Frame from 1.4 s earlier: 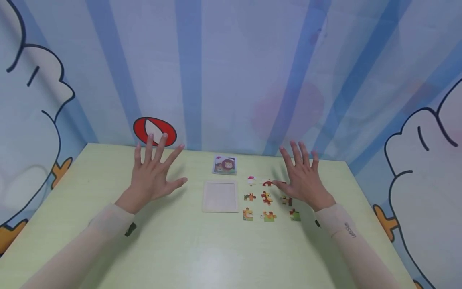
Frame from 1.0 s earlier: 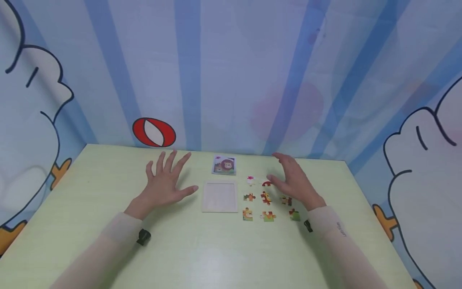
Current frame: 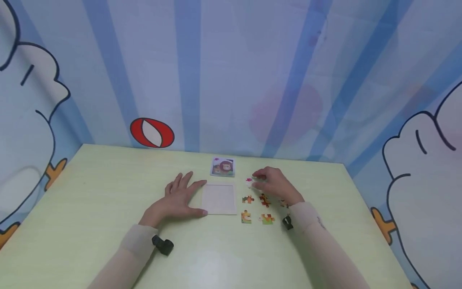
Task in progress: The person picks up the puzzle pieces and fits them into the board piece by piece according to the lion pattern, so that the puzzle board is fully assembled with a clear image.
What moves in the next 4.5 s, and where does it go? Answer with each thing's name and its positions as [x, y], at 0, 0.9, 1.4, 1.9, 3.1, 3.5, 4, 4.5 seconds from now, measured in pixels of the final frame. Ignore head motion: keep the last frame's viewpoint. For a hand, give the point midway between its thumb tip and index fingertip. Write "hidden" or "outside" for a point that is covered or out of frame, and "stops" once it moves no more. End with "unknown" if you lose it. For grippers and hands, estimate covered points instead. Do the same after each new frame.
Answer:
white puzzle piece with pink spot: [249, 182] [250, 182] [252, 177] [248, 182] [232, 179] [222, 182] [215, 188] [212, 189]
right hand: [250, 177] [250, 178] [250, 174] [242, 181] [231, 175] [223, 176] [217, 181] [215, 181]

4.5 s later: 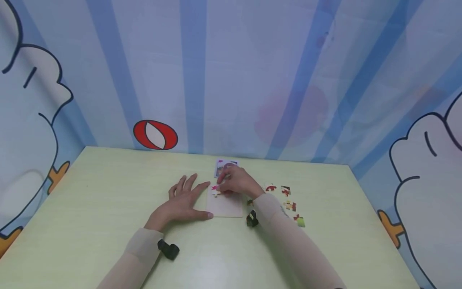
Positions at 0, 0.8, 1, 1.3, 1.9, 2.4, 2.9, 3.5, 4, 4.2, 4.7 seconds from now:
right hand: [219, 184] [218, 184] [218, 183] [218, 183] [228, 175] [248, 172] [266, 178] [268, 183] [269, 181] [270, 181] [268, 177]

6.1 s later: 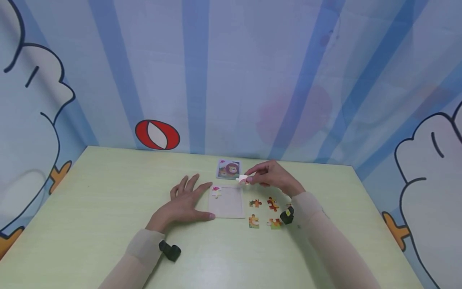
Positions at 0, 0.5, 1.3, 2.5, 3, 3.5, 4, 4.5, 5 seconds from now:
white puzzle piece with red-brown arc: [243, 179] [235, 184] [228, 190] stops
right hand: [245, 175] [237, 178] [230, 183] [229, 185] [229, 185] [231, 179] [242, 176] [257, 175] [270, 177]

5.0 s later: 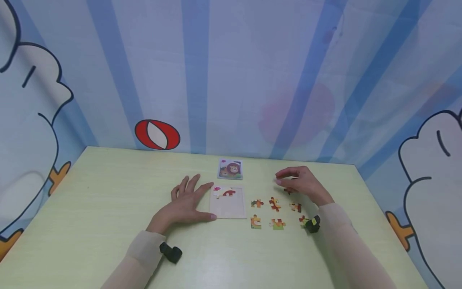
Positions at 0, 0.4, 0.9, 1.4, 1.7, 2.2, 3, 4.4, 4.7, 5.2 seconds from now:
brown and white corner puzzle piece: [288, 190] [288, 190] [289, 188] [289, 188] [288, 186] [284, 185] [277, 181] [266, 181] [263, 182] [257, 181]
right hand: [272, 177] [279, 180] [281, 183] [281, 183] [281, 182] [279, 179] [272, 177] [262, 176] [259, 176] [254, 175]

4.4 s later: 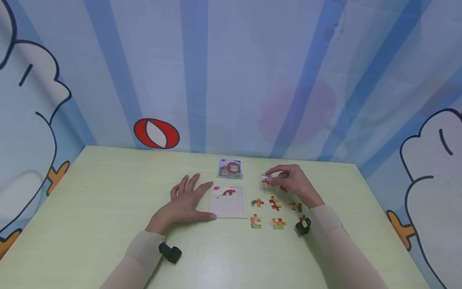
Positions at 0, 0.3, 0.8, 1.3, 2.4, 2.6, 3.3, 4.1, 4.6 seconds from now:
brown and white corner puzzle piece: [266, 181] [263, 181] [257, 180] [250, 181] [240, 190] stops
right hand: [262, 175] [259, 175] [254, 174] [248, 175] [238, 183] stops

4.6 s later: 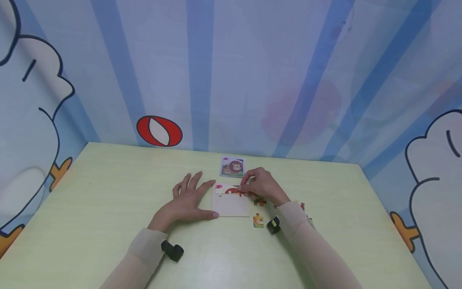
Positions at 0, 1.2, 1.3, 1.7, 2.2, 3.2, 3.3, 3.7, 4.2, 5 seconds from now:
green and orange puzzle piece: [259, 201] [259, 201] [259, 201] [259, 202] [260, 196] [254, 186] [254, 186] [249, 187] [240, 189] [232, 192]
right hand: [238, 184] [258, 190] [258, 192] [257, 195] [260, 192] [252, 180] [252, 181] [248, 181] [243, 182] [234, 185]

